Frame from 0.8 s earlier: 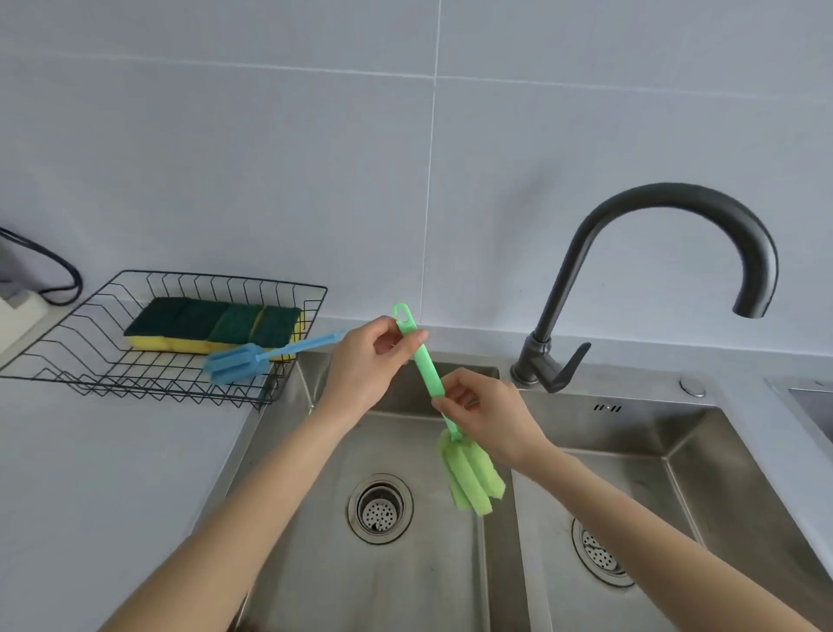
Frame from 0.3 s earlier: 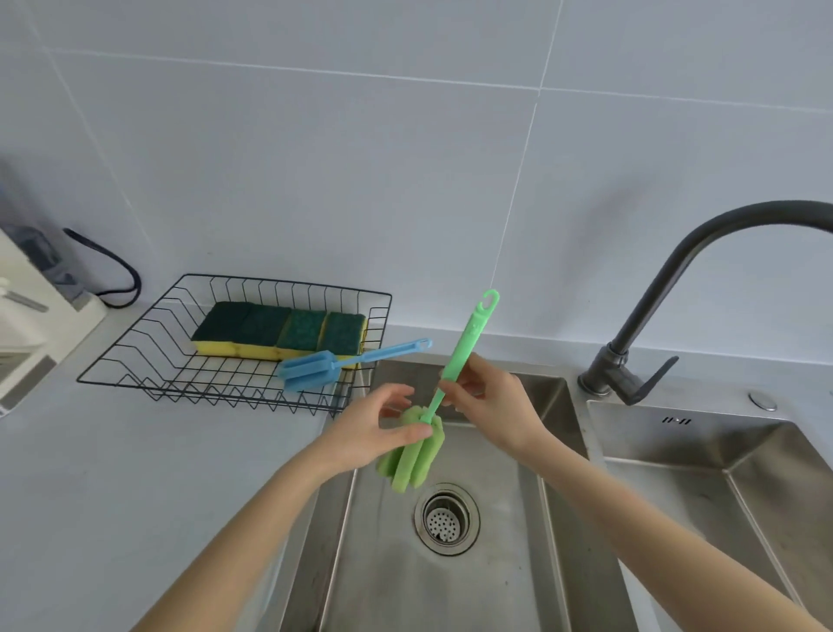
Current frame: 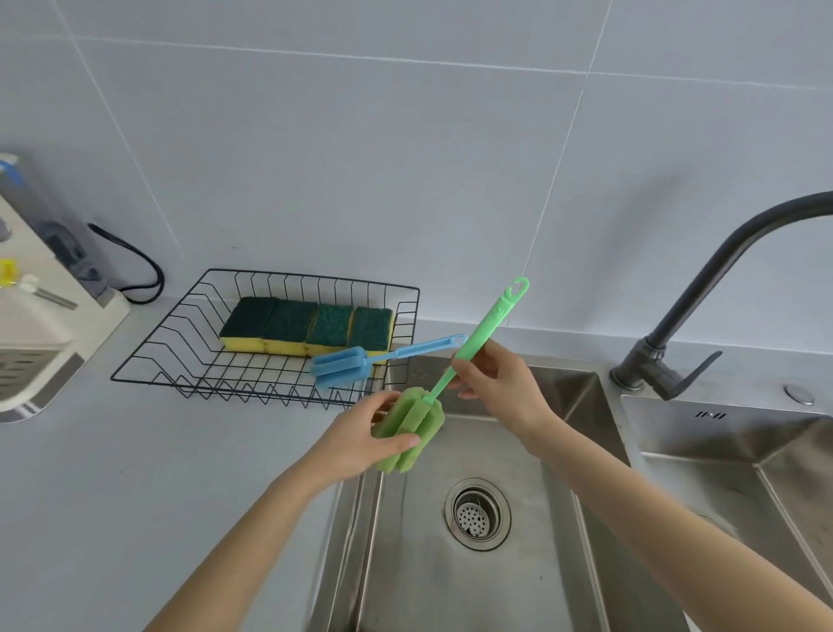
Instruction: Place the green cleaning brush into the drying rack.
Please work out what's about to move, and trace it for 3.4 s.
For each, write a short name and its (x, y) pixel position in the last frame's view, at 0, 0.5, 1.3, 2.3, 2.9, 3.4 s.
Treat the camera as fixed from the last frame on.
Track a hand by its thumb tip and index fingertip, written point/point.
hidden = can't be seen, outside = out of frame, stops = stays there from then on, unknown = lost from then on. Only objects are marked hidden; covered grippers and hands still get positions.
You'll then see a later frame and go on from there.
green sponge cleaning brush: (445, 379) (401, 343) (396, 369) (383, 363) (388, 376) (390, 375)
left hand: (423, 435)/(411, 391) (353, 376)/(352, 338) (346, 380)/(347, 360) (330, 370)/(332, 351) (335, 386)/(333, 352) (342, 373)/(335, 347)
right hand: (454, 360)/(452, 358) (459, 297)/(455, 299) (444, 348)/(445, 348) (436, 343)/(435, 345) (433, 355)/(441, 350) (448, 358)/(454, 332)

